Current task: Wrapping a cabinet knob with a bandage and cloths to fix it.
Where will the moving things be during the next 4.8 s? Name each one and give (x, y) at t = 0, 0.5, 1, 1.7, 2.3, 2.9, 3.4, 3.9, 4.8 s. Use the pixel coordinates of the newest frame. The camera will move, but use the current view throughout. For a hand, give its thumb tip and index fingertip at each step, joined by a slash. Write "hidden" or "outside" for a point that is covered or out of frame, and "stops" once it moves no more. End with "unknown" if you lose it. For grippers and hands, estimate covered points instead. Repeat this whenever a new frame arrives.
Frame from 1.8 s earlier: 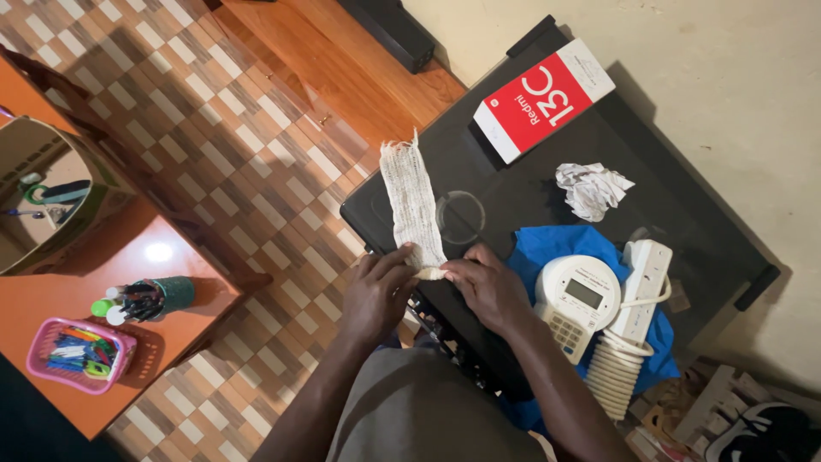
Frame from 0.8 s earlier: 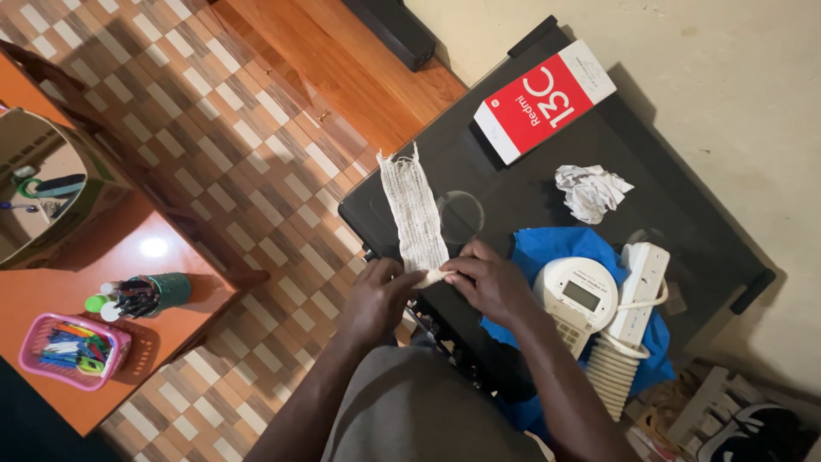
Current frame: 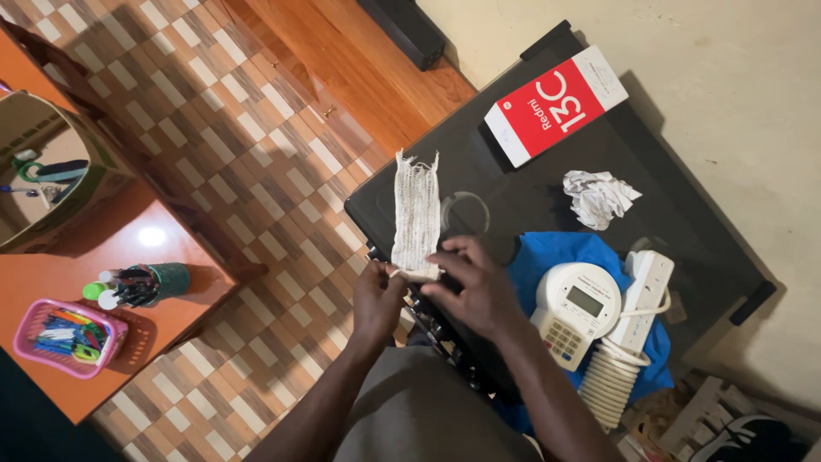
frayed white bandage strip: (416, 221) (415, 226) (418, 228) (445, 259) (436, 255) (469, 255) (459, 265) (459, 258) (461, 250)
left hand: (402, 272)/(399, 273) (415, 287)/(414, 270) (411, 271)/(409, 272) (439, 269)/(441, 262) (435, 256)/(444, 247) (455, 275)/(455, 254) (456, 278)/(460, 250) (461, 268)/(465, 252) (467, 275)/(450, 215)
right hand: (431, 278)/(436, 255) (432, 277)/(427, 267) (438, 269)/(440, 262) (457, 266)/(449, 254) (460, 264)/(456, 252) (474, 270)/(485, 254) (469, 277)/(473, 260) (473, 272)/(477, 255) (494, 258)/(469, 257)

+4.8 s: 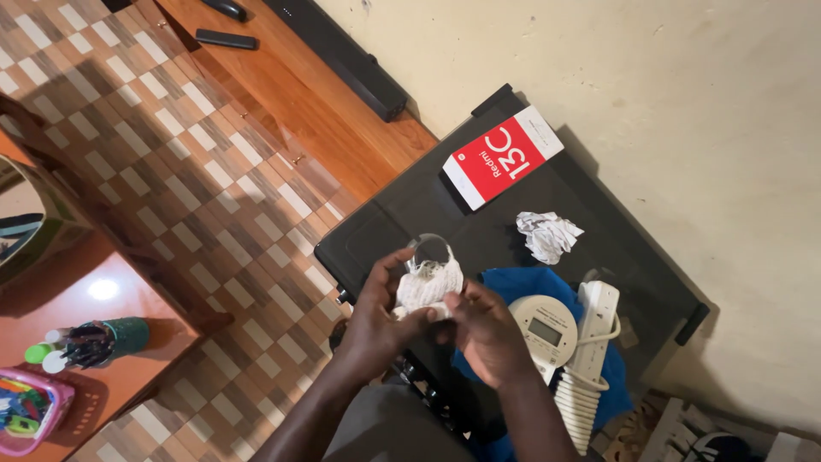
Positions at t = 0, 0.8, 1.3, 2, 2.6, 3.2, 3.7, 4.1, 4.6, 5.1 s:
frayed white bandage strip: (428, 289) (441, 282) (423, 286) (388, 292) (389, 330) (215, 334) (168, 229) (197, 203) (236, 185) (257, 192)
wooden cabinet door with brass knob: (318, 181) (318, 181) (318, 181) (318, 181) (318, 181) (318, 181) (318, 181) (318, 181) (327, 196) (311, 191)
left hand: (435, 312)/(417, 256) (417, 291)/(424, 285) (412, 306)/(417, 299) (383, 299)/(383, 298) (388, 349)/(390, 330) (220, 342)/(220, 324) (166, 237)/(168, 228) (203, 206)/(204, 208) (233, 186)/(238, 187) (251, 192)/(258, 193)
right hand: (459, 295)/(437, 295) (451, 298)/(440, 284) (430, 309)/(422, 298) (391, 316)/(397, 290) (398, 343)/(398, 326) (222, 322)/(228, 308) (202, 157)/(218, 149) (292, 188)/(300, 173) (275, 200)/(281, 189) (253, 223)/(259, 217)

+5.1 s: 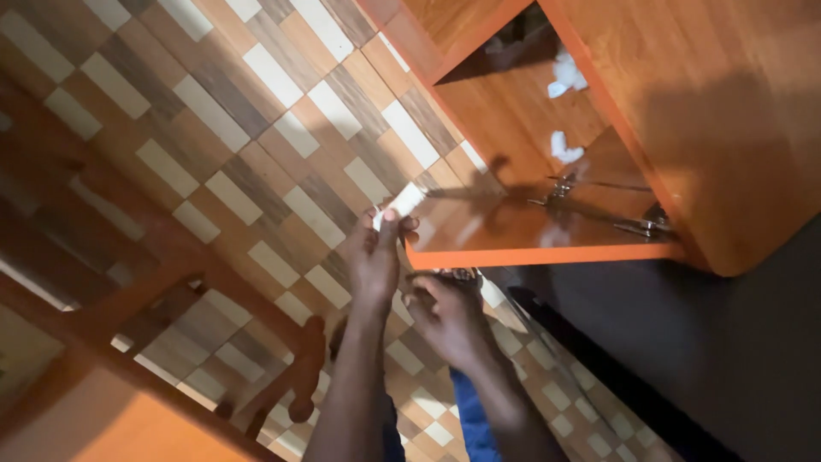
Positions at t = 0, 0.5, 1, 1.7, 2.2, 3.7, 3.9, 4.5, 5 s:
frayed white bandage strip: (400, 205) (403, 203) (360, 233) (339, 270) outside hidden hidden hidden hidden
wooden cabinet door with brass knob: (541, 228) (543, 224) (530, 190) (533, 168) (503, 229) (503, 229) (503, 229) hidden hidden
left hand: (392, 210)/(399, 204) (398, 214)/(401, 201) (360, 241)/(359, 225) (329, 280)/(328, 262) outside unknown
right hand: (409, 294)/(415, 272) (448, 236)/(449, 211) (451, 207)/(481, 163) (464, 185)/(500, 112) (409, 281)/(428, 214) unknown

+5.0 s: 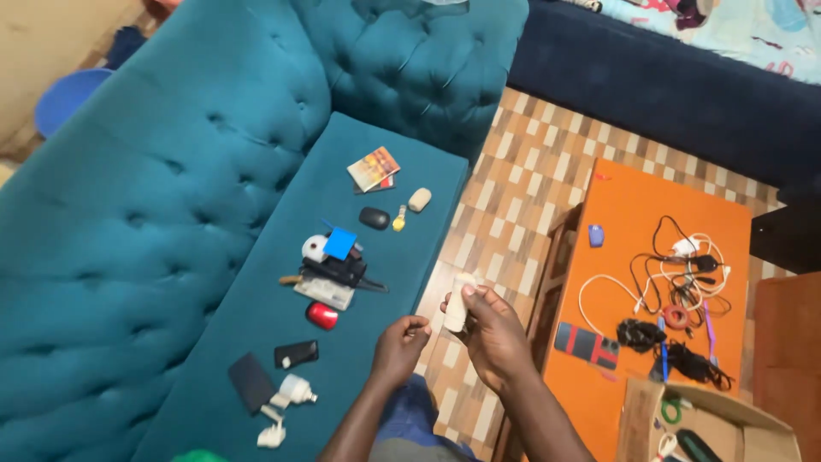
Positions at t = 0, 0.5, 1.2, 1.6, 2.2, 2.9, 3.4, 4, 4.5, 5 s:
frayed white bandage strip: (458, 303) (446, 187) (484, 148) (539, 46) (637, 80) (679, 64) (616, 88) (609, 81) (616, 87) (672, 83)
thick cream bandage roll: (419, 199) (419, 199) (454, 139) (508, 69) (615, 26) (624, 62) (597, 75) (607, 7) (617, 34) (644, 38)
left hand: (428, 333)/(427, 330) (431, 235)/(422, 232) (443, 129)/(456, 136) (486, 48)/(509, 59) (656, 32)/(617, 12) (612, 79)/(645, 24) (585, 83)/(623, 51) outside outside (631, 2)/(620, 32)
right hand: (470, 292)/(460, 296) (455, 176)/(449, 182) (490, 139)/(485, 145) (534, 44)/(539, 43) (639, 84)/(641, 73) (655, 61)/(672, 42) (602, 102)/(591, 99) (592, 98)/(601, 66) (594, 106)/(604, 71) (661, 65)/(635, 73)

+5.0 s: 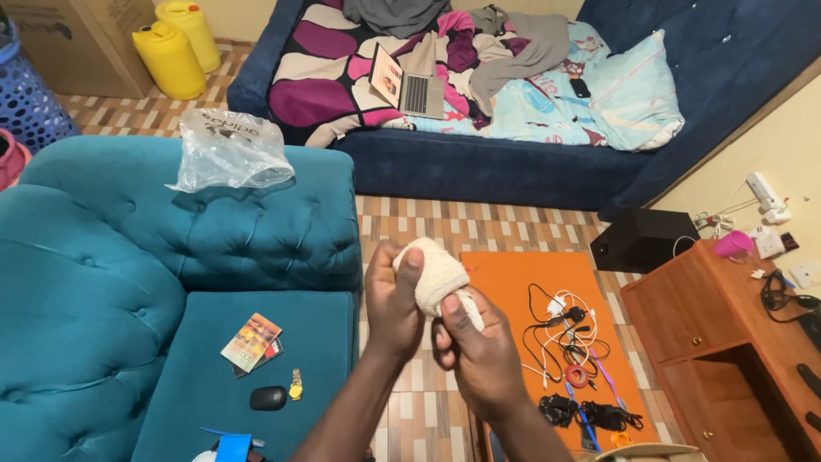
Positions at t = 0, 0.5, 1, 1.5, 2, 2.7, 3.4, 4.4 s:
frayed white bandage strip: (468, 309) (463, 316) (461, 296) (437, 306) (417, 311) (443, 308) (449, 316) (465, 300)
thick cream bandage roll: (434, 273) (419, 279) (429, 267) (406, 279) (404, 274) (420, 277) (417, 286) (436, 273)
left hand: (411, 256)/(415, 264) (407, 249)/(414, 236) (431, 248)/(428, 231) (393, 252)/(400, 247) (413, 255)/(406, 242) (406, 248)/(413, 238) (419, 267)/(421, 242) (437, 247)/(424, 235)
right hand: (453, 298)/(438, 302) (435, 308)/(460, 261) (436, 285)/(455, 249) (430, 324)/(439, 290) (411, 358)/(417, 311) (428, 313)/(429, 274) (428, 303)/(435, 290) (444, 306)/(447, 274)

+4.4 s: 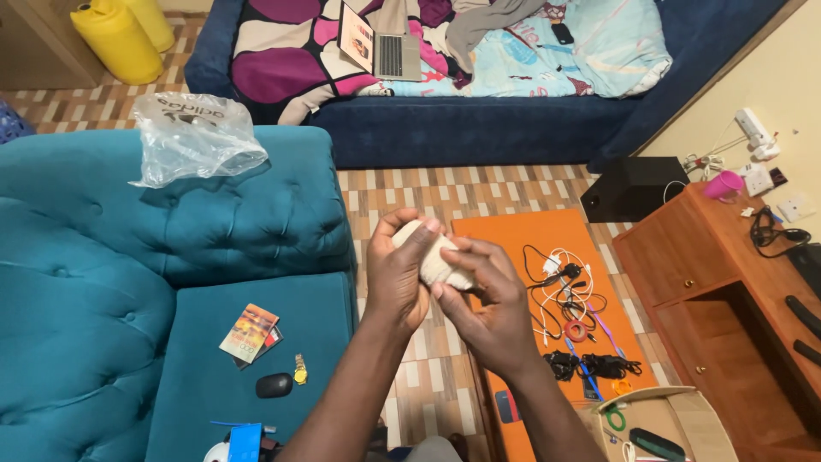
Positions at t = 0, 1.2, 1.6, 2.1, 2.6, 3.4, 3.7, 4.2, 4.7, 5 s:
frayed white bandage strip: (463, 278) (514, 82) (501, 55) (544, 18) (697, 6) outside outside (794, 365) (761, 444) hidden
thick cream bandage roll: (430, 253) (481, 82) (478, 55) (527, 21) (686, 15) outside outside (813, 425) (757, 435) (758, 450)
left hand: (428, 225)/(412, 212) (473, 85)/(464, 64) (477, 61)/(473, 51) (518, 16)/(514, 30) (657, 16)/(660, 27) outside outside (814, 415)/(810, 420) (759, 432)/(756, 430) (759, 446)/(758, 447)
right hand: (441, 287)/(441, 254) (495, 85)/(491, 79) (480, 56)/(489, 47) (528, 7)/(537, 20) (682, 12)/(694, 20) outside outside (794, 449)/(793, 451) outside outside

